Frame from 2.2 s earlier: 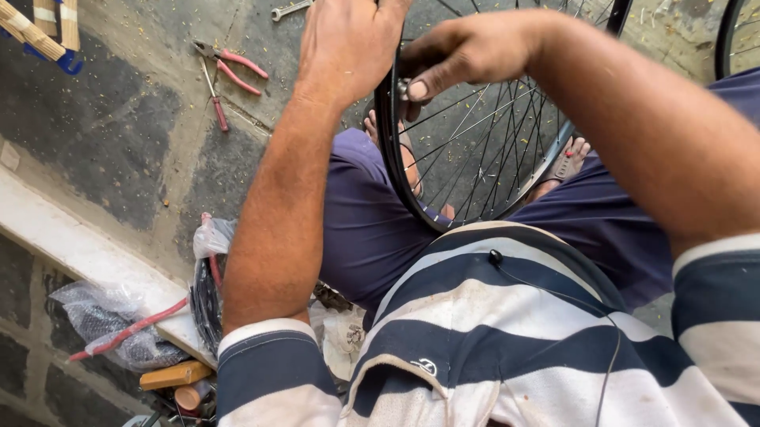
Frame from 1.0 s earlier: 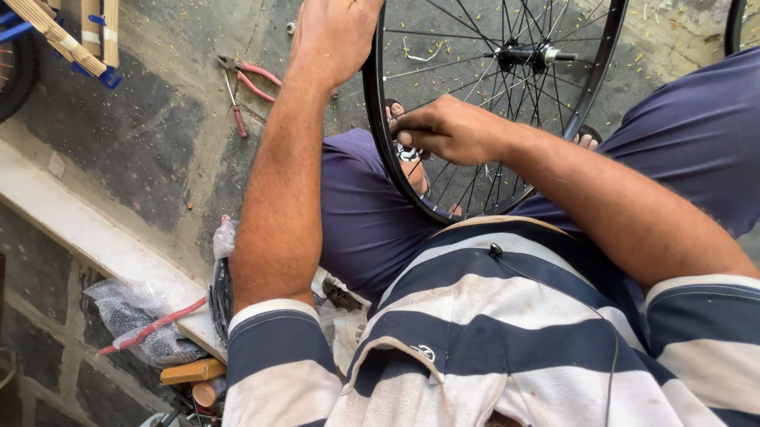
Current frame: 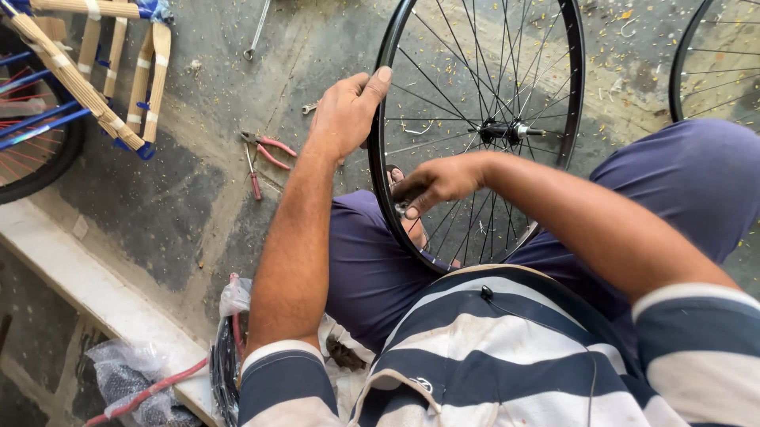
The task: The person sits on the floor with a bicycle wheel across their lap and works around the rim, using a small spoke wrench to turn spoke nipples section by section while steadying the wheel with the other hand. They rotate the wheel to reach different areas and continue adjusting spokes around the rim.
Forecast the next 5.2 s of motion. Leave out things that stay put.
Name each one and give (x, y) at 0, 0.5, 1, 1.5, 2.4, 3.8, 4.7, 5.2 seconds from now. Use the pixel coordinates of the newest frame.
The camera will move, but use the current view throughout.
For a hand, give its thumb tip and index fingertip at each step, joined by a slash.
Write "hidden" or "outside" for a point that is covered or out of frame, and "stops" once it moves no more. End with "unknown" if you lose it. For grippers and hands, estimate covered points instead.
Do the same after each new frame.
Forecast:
black spoked bicycle wheel: (487, 128) (475, 134) (478, 131) (484, 129) (489, 124) (477, 114) (478, 127) (481, 130)
small round metal spoke wrench: (401, 209) (400, 215) (406, 152) (390, 154) (402, 156) (399, 163) (401, 166) (390, 157)
left hand: (385, 70)/(369, 106) (385, 58)/(366, 60) (376, 114)/(368, 127) (383, 73)/(365, 100) (392, 73)/(377, 103) (391, 78)/(376, 107) (390, 77)/(373, 104) (386, 67)/(370, 90)
right hand: (410, 217)/(393, 202) (407, 235)/(393, 203) (407, 173)/(406, 150) (389, 164)/(395, 147) (395, 179)/(394, 158) (403, 168)/(386, 154) (392, 182)/(386, 158) (388, 177)/(391, 149)

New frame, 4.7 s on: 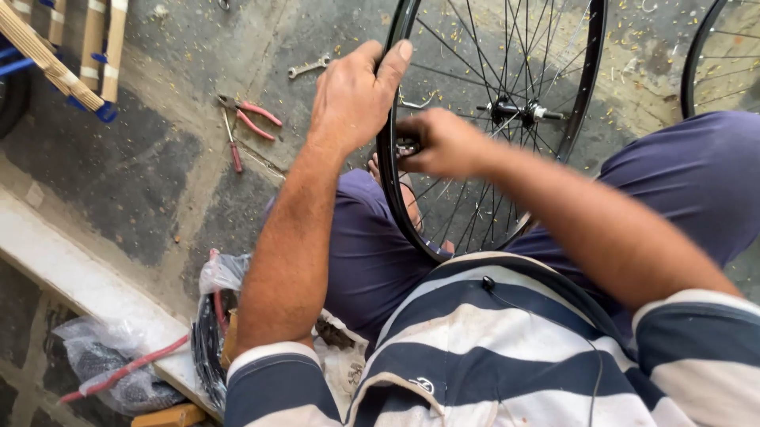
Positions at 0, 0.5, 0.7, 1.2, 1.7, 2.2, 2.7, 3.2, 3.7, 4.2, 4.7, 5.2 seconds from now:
small round metal spoke wrench: (406, 146) (398, 138) (394, 143) (406, 123) (401, 119) (401, 120) (402, 124) stops
left hand: (405, 45)/(380, 75) (399, 31)/(376, 58) (401, 23)/(383, 28) (395, 74)/(369, 102) (403, 53)/(378, 74) (396, 37)/(376, 74) (405, 34)/(380, 72) (406, 41)/(381, 78) (404, 37)/(377, 79) (405, 39)/(378, 75) (408, 41)/(380, 82) (402, 43)/(377, 83)
right hand: (396, 164)/(389, 137) (394, 159)/(399, 129) (397, 149)/(395, 132) (407, 138)/(409, 119) (400, 144)/(397, 107) (409, 138)/(407, 115) (394, 136)/(405, 118) (399, 148)/(398, 122) (394, 129)/(406, 119) (405, 139)/(393, 111) (405, 150)/(413, 131) (398, 143)/(389, 121)

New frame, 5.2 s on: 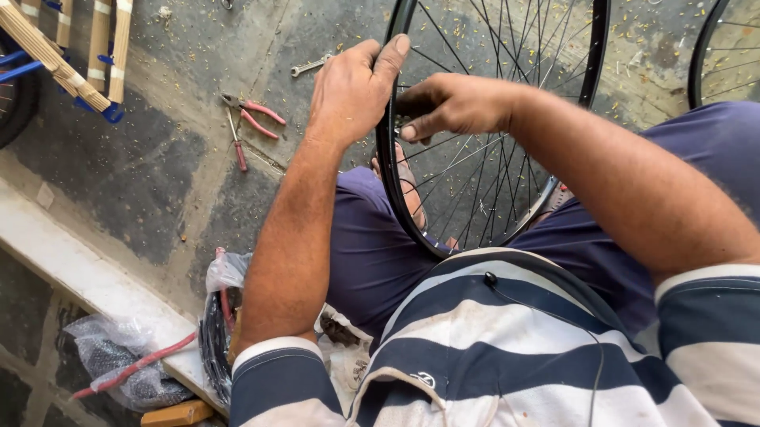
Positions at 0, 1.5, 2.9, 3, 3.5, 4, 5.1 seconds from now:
black spoked bicycle wheel: (499, 104) (507, 100) (504, 108) (505, 105) (511, 107) (517, 89) (518, 114)
small round metal spoke wrench: (400, 126) hidden (397, 133) (405, 126) (420, 119) (479, 76) hidden
left hand: (402, 40)/(378, 80) (403, 68)/(370, 85) (399, 71)/(377, 82) (400, 72)/(374, 85) (400, 35)/(378, 50) (402, 79)/(386, 90) (473, 58)/(434, 59)
right hand: (399, 140)/(390, 119) (397, 132)/(407, 120) (400, 140)/(389, 119) (398, 145)/(397, 110) (422, 116)/(420, 112) (482, 84)/(486, 64) (462, 144)/(450, 119)

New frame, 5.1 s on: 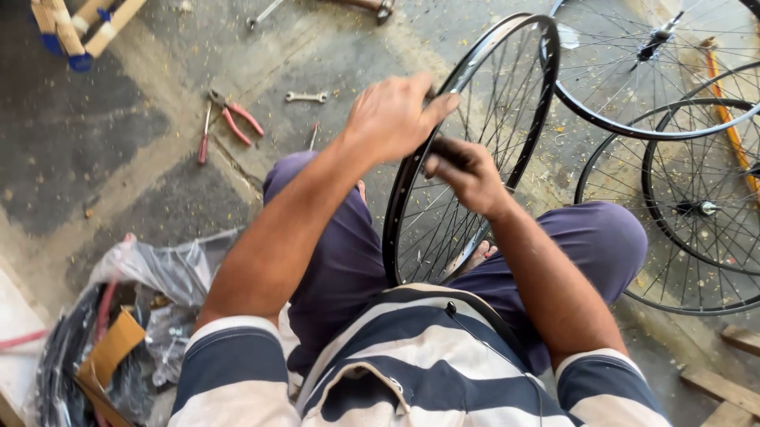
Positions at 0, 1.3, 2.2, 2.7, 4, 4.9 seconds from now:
left hand: (454, 101)/(424, 98) (411, 81)/(393, 80) unknown
right hand: (428, 165)/(422, 147) (373, 175)/(375, 161) (391, 178)/(385, 160) (374, 171)/(383, 149) (380, 169)/(389, 158) (375, 184)/(371, 153)

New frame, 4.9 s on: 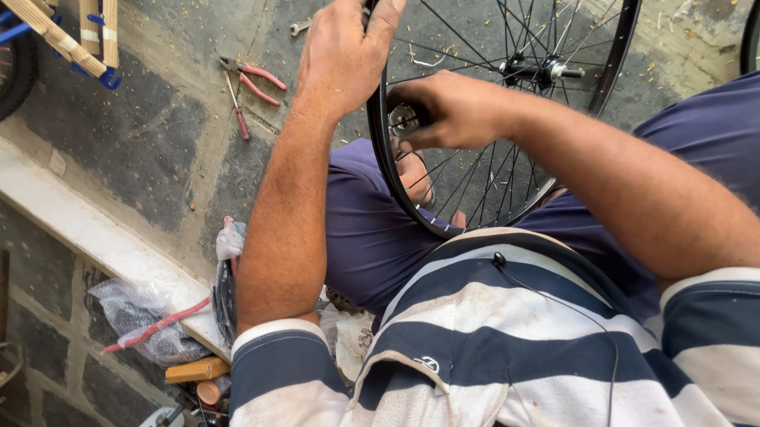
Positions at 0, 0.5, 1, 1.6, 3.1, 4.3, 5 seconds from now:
black spoked bicycle wheel: (515, 71) (516, 72) (511, 76) (516, 74) (560, 28) (540, 45) (527, 47)
small round metal spoke wrench: (404, 120) (396, 131) (419, 113) (399, 76) hidden hidden hidden
left hand: outside/(383, 11) outside/(374, 14) (389, 10)/(361, 41) (399, 14)/(373, 38) (527, 5)/outside (489, 10)/(483, 42) (479, 21)/(472, 41)
right hand: (403, 156)/(388, 112) (400, 132)/(412, 116) (414, 134)/(419, 112) (397, 91)/(395, 64) outside (556, 16)/(537, 27) (554, 12)/(543, 37)

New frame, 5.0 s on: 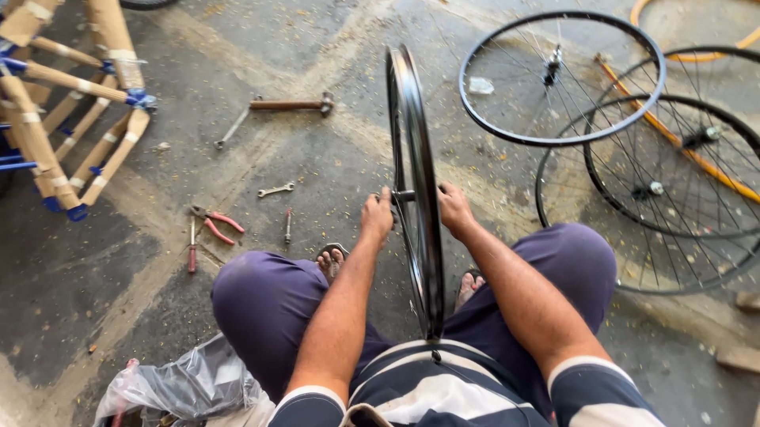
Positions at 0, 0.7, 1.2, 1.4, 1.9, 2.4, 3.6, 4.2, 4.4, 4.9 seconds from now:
black spoked bicycle wheel: (416, 195) (412, 197) (413, 200) (413, 200) (405, 198) (398, 203) (490, 187) (690, 227) (754, 296) outside
small round metal spoke wrench: hidden hidden hidden hidden hidden hidden (468, 216) (641, 269) (687, 305) outside
left hand: (386, 177)/(384, 193) (386, 182)/(386, 196) (380, 182)/(382, 189) (381, 183)/(388, 192) (380, 181)/(389, 189) (377, 170)/(373, 172) (526, 396)/(529, 345) (471, 312)/(457, 233) (429, 235)/(415, 204) (429, 244)/(421, 222)
right hand: (426, 175)/(424, 190) (426, 177)/(427, 194) (432, 176)/(424, 191) (431, 177)/(422, 192) (427, 178)/(421, 192) (425, 186)/(422, 204) (477, 182)/(461, 186) (720, 260)/(668, 235) outside/(726, 284) outside

